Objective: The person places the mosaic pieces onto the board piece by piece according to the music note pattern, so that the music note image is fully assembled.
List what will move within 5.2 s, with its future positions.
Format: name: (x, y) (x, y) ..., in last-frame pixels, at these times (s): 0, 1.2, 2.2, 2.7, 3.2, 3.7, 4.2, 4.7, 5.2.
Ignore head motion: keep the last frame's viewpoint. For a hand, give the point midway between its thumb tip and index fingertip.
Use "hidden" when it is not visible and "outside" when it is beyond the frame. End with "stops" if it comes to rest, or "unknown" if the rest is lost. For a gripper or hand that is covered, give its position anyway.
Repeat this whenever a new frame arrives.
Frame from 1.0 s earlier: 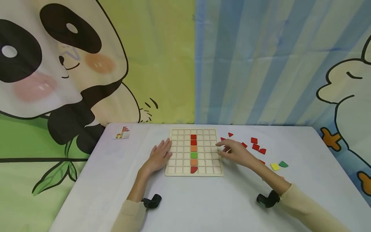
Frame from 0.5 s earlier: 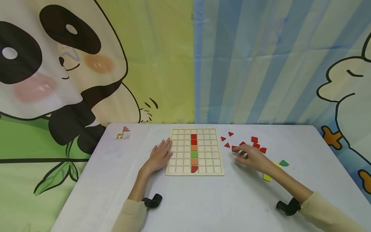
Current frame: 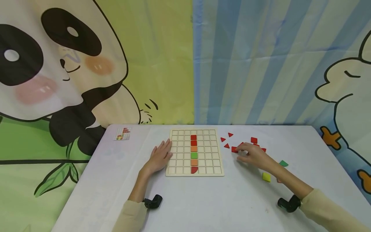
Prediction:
red square tile: (234, 150) (230, 147) (199, 131) (194, 132) stops
right hand: (234, 156) (226, 150) (197, 134) (191, 133) (191, 132) (190, 133) (191, 134) (205, 133) (235, 143)

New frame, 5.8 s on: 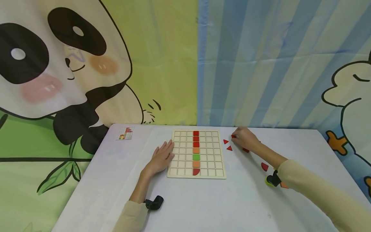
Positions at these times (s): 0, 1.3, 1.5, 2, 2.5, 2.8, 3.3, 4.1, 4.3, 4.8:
red triangle tile: (233, 137) (206, 129) (203, 130) (203, 131) (201, 131) stops
right hand: (231, 138) (202, 133) (199, 134) (199, 134) stops

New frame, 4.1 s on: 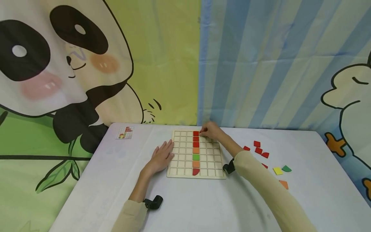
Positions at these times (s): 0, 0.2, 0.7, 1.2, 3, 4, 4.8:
red quarter-circle tile: (265, 155) (265, 155) (265, 155) (265, 155) (267, 141) (189, 152) (188, 156)
right hand: (198, 135) (199, 135) (198, 137) (228, 154) (262, 145) (186, 154) (185, 158)

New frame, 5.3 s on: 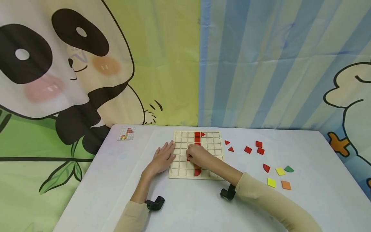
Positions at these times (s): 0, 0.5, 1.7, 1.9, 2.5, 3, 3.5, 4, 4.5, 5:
yellow square tile: (281, 171) (281, 171) (281, 171) (281, 171) (281, 171) (280, 172) (276, 167) (208, 168) (188, 168) (188, 166)
right hand: (187, 160) (210, 156) (266, 165) (272, 168) (279, 175) (279, 177) (273, 172) (207, 171) (187, 172) (187, 170)

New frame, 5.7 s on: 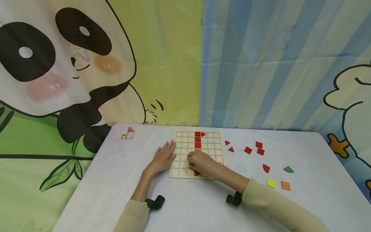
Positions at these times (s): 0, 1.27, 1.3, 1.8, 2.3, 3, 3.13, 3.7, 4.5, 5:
yellow square tile: (271, 183) (271, 183) (271, 183) (271, 183) (273, 182) (225, 170) (213, 169) (191, 173) (189, 173) (189, 171)
right hand: (189, 170) (262, 181) (263, 181) (270, 185) (272, 187) (224, 174) (213, 172) (191, 176) (190, 178) (189, 175)

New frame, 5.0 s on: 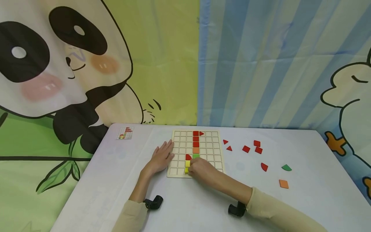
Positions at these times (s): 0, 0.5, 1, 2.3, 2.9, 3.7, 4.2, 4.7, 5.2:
red square tile: (257, 143) (257, 143) (257, 143) (257, 142) (257, 143) (258, 143) (233, 143) (203, 139) (202, 139)
right hand: (187, 175) (187, 177) (189, 179) (251, 145) (254, 145) (254, 145) (230, 144) (199, 141) (199, 141)

